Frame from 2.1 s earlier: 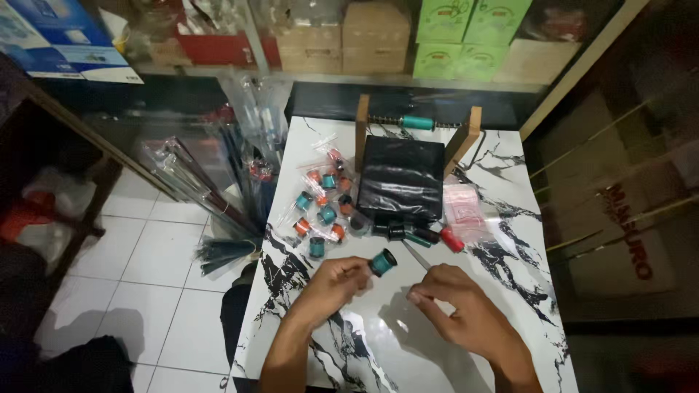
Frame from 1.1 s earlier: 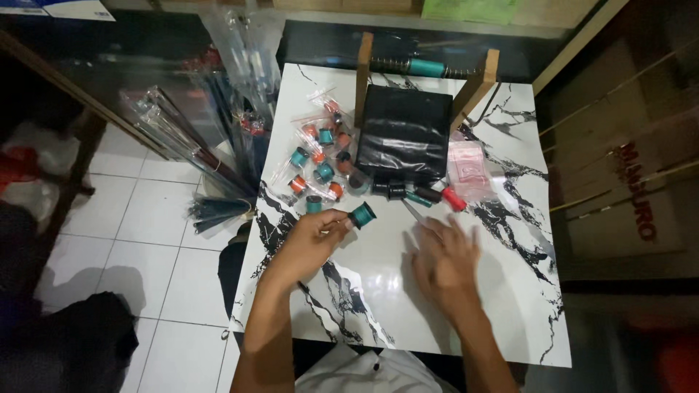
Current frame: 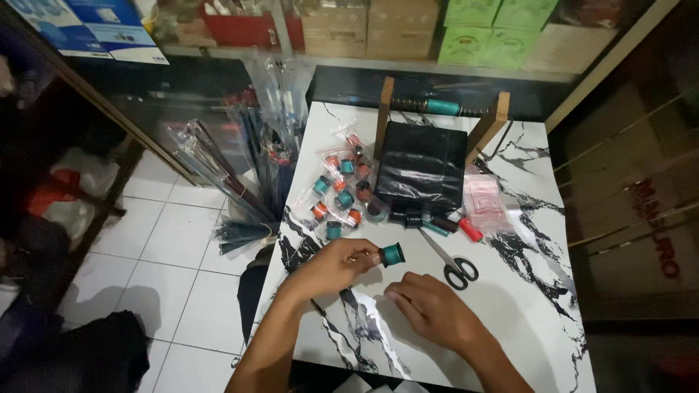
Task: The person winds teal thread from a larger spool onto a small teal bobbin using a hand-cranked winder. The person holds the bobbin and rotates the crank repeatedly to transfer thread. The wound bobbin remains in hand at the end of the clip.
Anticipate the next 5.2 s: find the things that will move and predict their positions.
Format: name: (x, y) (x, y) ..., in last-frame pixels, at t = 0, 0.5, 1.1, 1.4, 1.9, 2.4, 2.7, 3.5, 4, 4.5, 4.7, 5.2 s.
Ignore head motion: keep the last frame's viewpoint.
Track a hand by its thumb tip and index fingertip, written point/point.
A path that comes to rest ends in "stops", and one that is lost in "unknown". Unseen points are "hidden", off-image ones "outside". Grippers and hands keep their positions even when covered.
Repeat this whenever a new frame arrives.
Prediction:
small teal thread bobbin: (391, 254) (403, 263) (387, 260) (411, 298) (414, 294) (414, 311) (395, 255) (403, 302) (397, 288) (392, 288) (409, 301) (402, 294)
left hand: (379, 257)/(382, 266) (382, 264)/(395, 266) (370, 261)/(376, 265) (389, 291)/(402, 300) (398, 294)/(402, 302) (400, 306)/(405, 311) (381, 260)/(384, 267) (389, 299)/(393, 306) (380, 285)/(389, 293) (376, 286)/(385, 297) (393, 298)/(396, 306) (384, 293)/(386, 303)
right hand: (395, 299)/(386, 297) (405, 291)/(396, 294) (397, 311)/(387, 306) (407, 279)/(402, 281) (404, 288)/(402, 266) (426, 257)/(420, 252) (398, 293)/(389, 287) (418, 279)/(404, 281) (413, 288)/(403, 285) (404, 297)/(389, 292) (401, 271)/(408, 280) (395, 294)/(382, 279)

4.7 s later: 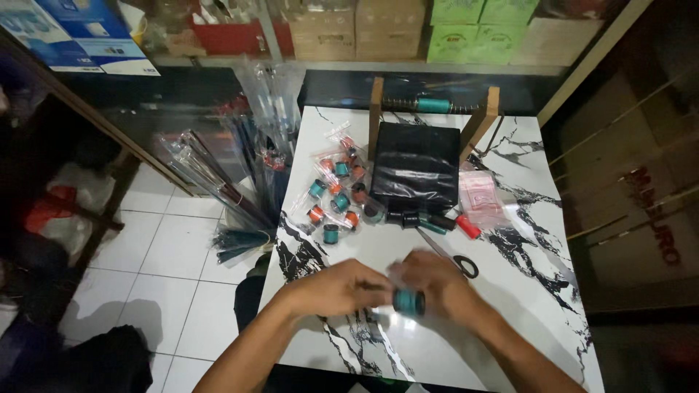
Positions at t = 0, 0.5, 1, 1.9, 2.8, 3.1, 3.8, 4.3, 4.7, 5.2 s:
small teal thread bobbin: (408, 302) (401, 296) (402, 273) (412, 303) (398, 295) (389, 265) (399, 286) (397, 306) (382, 276) (390, 281)
left hand: (392, 300)/(395, 309) (383, 295)/(385, 306) (382, 276)/(394, 275) (391, 300)/(403, 297) (381, 293)/(394, 292) (374, 269)/(384, 261) (379, 287)/(392, 282) (382, 302)/(390, 311) (367, 278)/(372, 284) (370, 282)/(380, 287)
right hand: (400, 272)/(408, 282) (395, 296)/(381, 282) (399, 285)/(400, 288) (411, 259)/(401, 256) (416, 280)/(403, 281) (392, 310)/(387, 314) (412, 278)/(398, 264) (406, 280)/(398, 284) (408, 313)/(390, 309) (408, 302)/(396, 302)

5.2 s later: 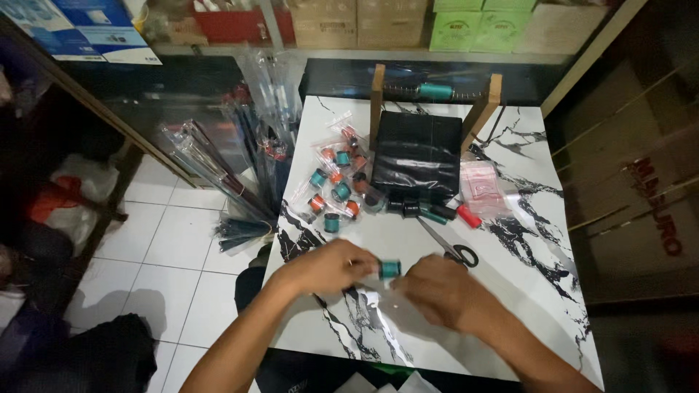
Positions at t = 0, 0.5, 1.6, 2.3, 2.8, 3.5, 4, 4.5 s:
small teal thread bobbin: (390, 269) (386, 269) (409, 293) (399, 262) (404, 269) (394, 273) (398, 260) (410, 271)
left hand: (370, 269)/(380, 274) (365, 271)/(378, 264) (397, 291)/(400, 299) (383, 264)/(397, 266) (383, 269)/(399, 265) (378, 275)/(386, 274) (385, 261)/(378, 275) (396, 273)/(409, 275)
right hand: (408, 289)/(396, 289) (404, 295)/(404, 301) (418, 258)/(406, 253) (395, 297)/(389, 295) (403, 282)/(400, 282) (414, 288)/(397, 286) (405, 306)/(399, 300) (426, 300)/(406, 295)

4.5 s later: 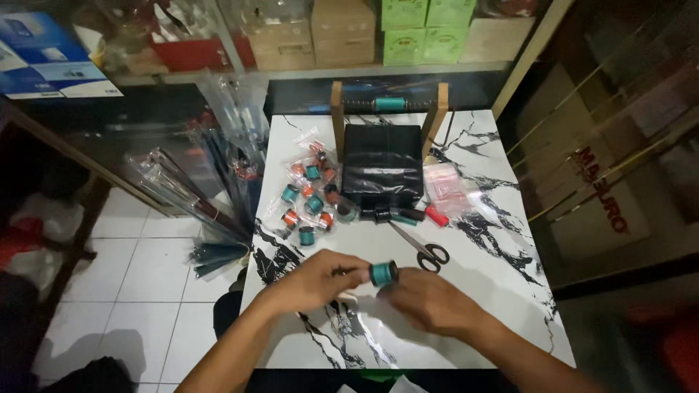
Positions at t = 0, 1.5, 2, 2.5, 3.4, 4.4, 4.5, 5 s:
small teal thread bobbin: (382, 273) (397, 272) (397, 272) (399, 272) (378, 264) (377, 262) (375, 263) (374, 267)
left hand: (369, 276)/(383, 277) (374, 271)/(389, 270) (374, 273)/(394, 270) (376, 274)/(392, 269) (359, 263)/(372, 262) (357, 266)/(372, 259) (355, 266)/(368, 261) (351, 268)/(368, 264)
right hand: (401, 299)/(382, 297) (405, 277)/(396, 270) (400, 269)/(386, 258) (397, 243)/(388, 239) (387, 301)/(383, 307) (383, 300)/(385, 309) (386, 303)/(382, 307) (383, 310)/(376, 312)

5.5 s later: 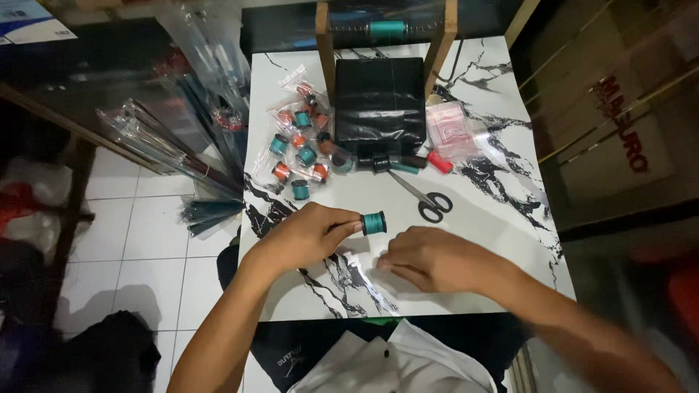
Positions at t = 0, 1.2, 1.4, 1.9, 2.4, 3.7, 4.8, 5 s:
small teal thread bobbin: (374, 223) (382, 234) (383, 230) (392, 257) (389, 255) (397, 287) (394, 291) (380, 279)
left hand: (352, 226)/(368, 222) (359, 238)/(375, 231) (359, 236)/(375, 228) (374, 260)/(384, 258) (374, 258)/(386, 257) (379, 292)/(389, 287) (373, 290)/(384, 291) (356, 283)/(373, 283)
right hand: (387, 270)/(383, 271) (405, 223)/(383, 221) (390, 221)/(380, 219) (389, 226)/(378, 222) (401, 251)/(400, 252) (397, 261)/(393, 262) (412, 260)/(394, 263) (402, 262)/(387, 259)

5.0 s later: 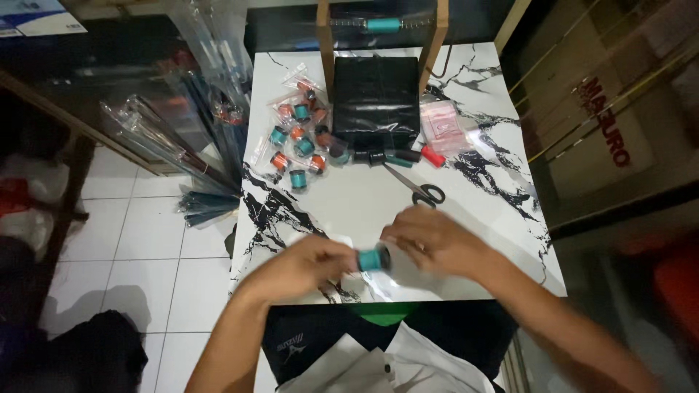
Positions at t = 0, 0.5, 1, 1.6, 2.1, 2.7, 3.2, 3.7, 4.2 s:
small teal thread bobbin: (372, 259) (375, 275) (373, 279) (370, 241) (363, 218) (361, 216) (369, 216) (363, 203) (368, 218)
left hand: (349, 261)/(366, 264) (353, 268)/(367, 268) (352, 273)/(365, 273) (351, 240)/(362, 244) (345, 223)/(352, 228) (348, 224)/(352, 227) (347, 227)/(359, 221) (345, 214)/(354, 213) (349, 224)/(359, 224)
right hand: (394, 243)/(380, 240) (384, 230)/(381, 238) (383, 221)/(375, 224) (380, 227)/(373, 229) (386, 246)/(390, 251) (388, 253)/(375, 251) (384, 250)/(384, 255) stops

